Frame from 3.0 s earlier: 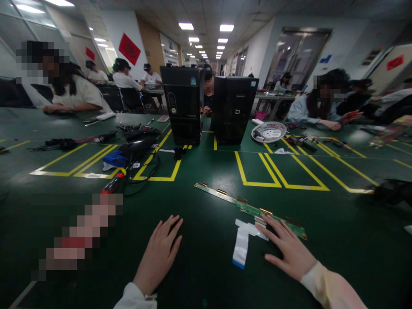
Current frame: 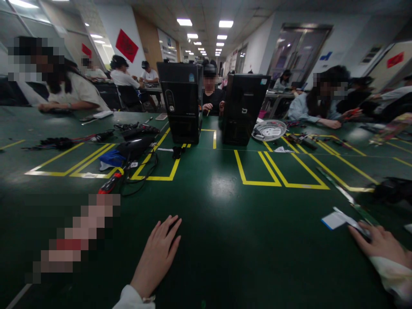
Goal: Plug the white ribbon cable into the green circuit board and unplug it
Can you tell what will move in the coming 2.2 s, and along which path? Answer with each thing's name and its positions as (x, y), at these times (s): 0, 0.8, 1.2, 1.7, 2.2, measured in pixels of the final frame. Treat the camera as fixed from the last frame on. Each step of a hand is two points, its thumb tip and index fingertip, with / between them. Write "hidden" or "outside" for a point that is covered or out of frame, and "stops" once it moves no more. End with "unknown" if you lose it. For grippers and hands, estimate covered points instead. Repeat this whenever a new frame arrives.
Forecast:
white ribbon cable: hidden (311, 216) (258, 224) (204, 242) (201, 251)

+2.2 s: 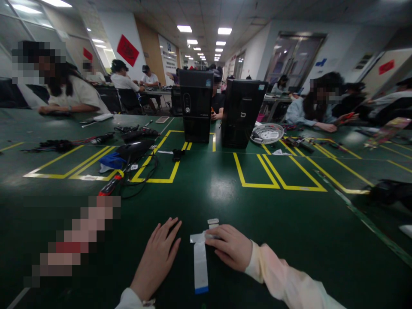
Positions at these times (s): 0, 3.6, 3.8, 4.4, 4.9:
long green circuit board: (360, 216) hidden hidden (284, 203) (234, 202)

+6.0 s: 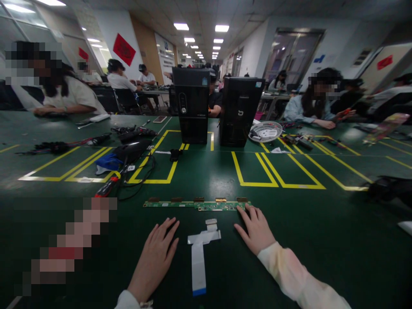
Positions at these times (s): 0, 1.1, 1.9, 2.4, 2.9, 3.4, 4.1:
white ribbon cable: (198, 254) (198, 254) (210, 234) (204, 231) stops
left hand: (177, 240)/(179, 222) (176, 240)/(179, 222) (214, 250)/(216, 231) (222, 242)/(221, 223) (224, 239)/(223, 222) stops
right hand: (236, 223)/(238, 206) (230, 219)/(224, 207) stops

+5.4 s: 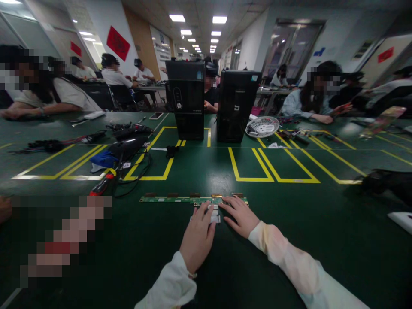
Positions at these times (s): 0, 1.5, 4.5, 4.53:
white ribbon cable: (209, 221) (204, 236) (329, 210) (330, 210)
long green circuit board: (194, 200) (194, 204) (342, 196) (343, 196)
left hand: (212, 222)/(214, 207) (166, 233)/(165, 216) stops
right hand: (225, 217)/(219, 205) (225, 236)/(216, 216) unknown

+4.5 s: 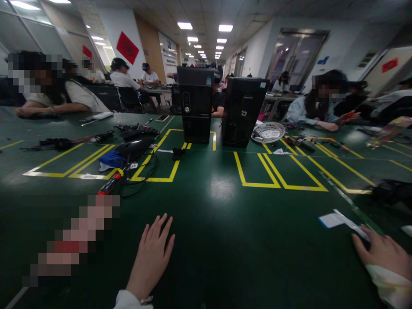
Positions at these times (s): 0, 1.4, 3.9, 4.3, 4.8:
white ribbon cable: (340, 220) (199, 251) (195, 255) stops
long green circuit board: (354, 206) (364, 218) hidden hidden hidden
right hand: (352, 233)/(358, 226) (211, 259)/(208, 233) unknown

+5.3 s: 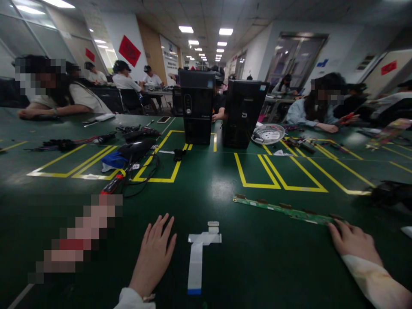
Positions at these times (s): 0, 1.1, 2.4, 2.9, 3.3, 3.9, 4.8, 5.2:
white ribbon cable: (197, 255) (197, 255) (197, 255) (206, 233) (209, 229) stops
left hand: (174, 236)/(173, 218) (175, 235)/(174, 218) (189, 240)/(191, 223) (219, 250)/(223, 229) (227, 244)/(226, 223) (230, 243)/(226, 222) stops

